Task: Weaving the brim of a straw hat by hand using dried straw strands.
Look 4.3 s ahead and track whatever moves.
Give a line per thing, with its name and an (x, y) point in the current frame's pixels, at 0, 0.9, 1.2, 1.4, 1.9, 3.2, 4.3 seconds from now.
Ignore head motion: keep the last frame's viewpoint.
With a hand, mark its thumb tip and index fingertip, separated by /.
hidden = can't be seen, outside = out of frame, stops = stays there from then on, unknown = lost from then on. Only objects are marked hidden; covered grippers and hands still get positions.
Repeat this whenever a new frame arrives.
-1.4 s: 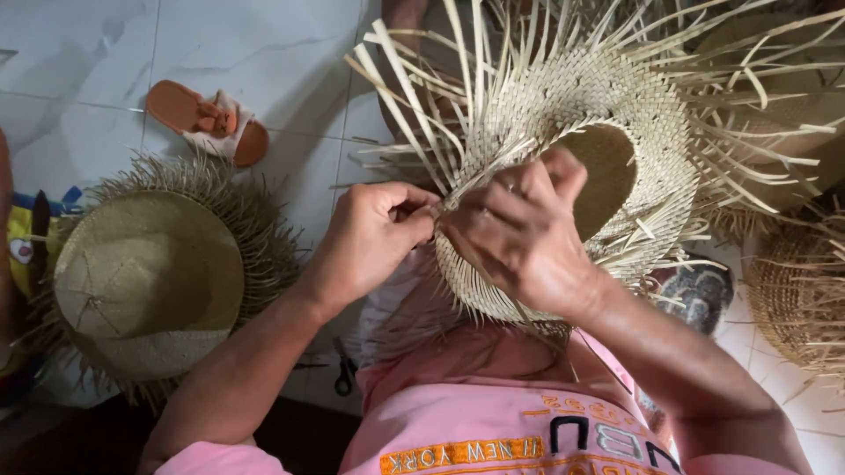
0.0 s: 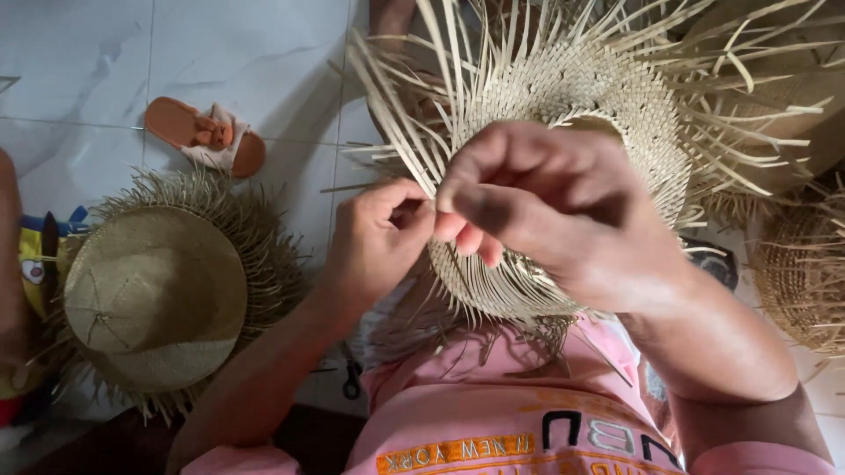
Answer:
left hand: (442, 219)/(438, 216) (438, 208)/(439, 215) (445, 215)/(446, 217) (443, 211)/(443, 208) (438, 205)/(437, 209) (448, 215)/(444, 216) (411, 225)/(422, 235)
right hand: (463, 201)/(450, 207) (461, 217)/(461, 207) (468, 195)/(465, 186) (462, 185)/(458, 178) (435, 171)/(430, 167) (444, 242)/(442, 227) (426, 243)/(435, 234)

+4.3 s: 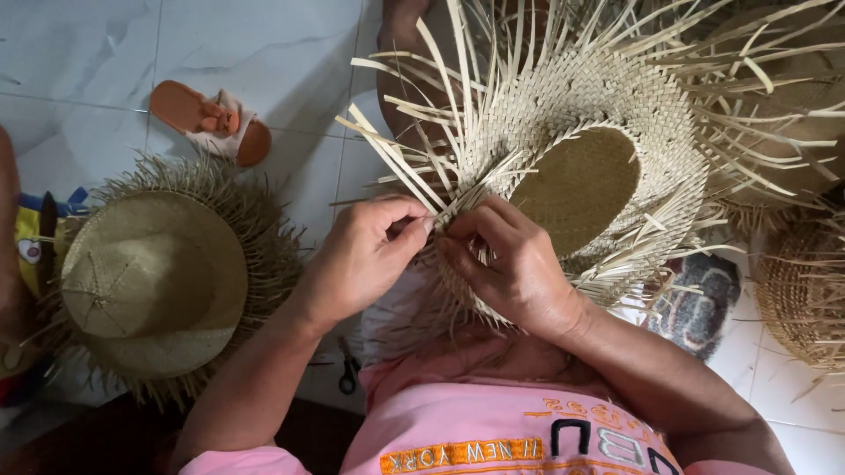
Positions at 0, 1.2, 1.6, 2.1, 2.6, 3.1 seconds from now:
left hand: (426, 225)/(436, 235) (438, 240)/(444, 221) (440, 219)/(444, 211) (455, 228)/(441, 229) (444, 219)/(448, 205) (447, 214)/(451, 217)
right hand: (440, 243)/(450, 235) (440, 237)/(439, 226) (460, 244)/(467, 236) (462, 223)/(447, 222) (463, 250)/(455, 234) (509, 242)/(514, 263)

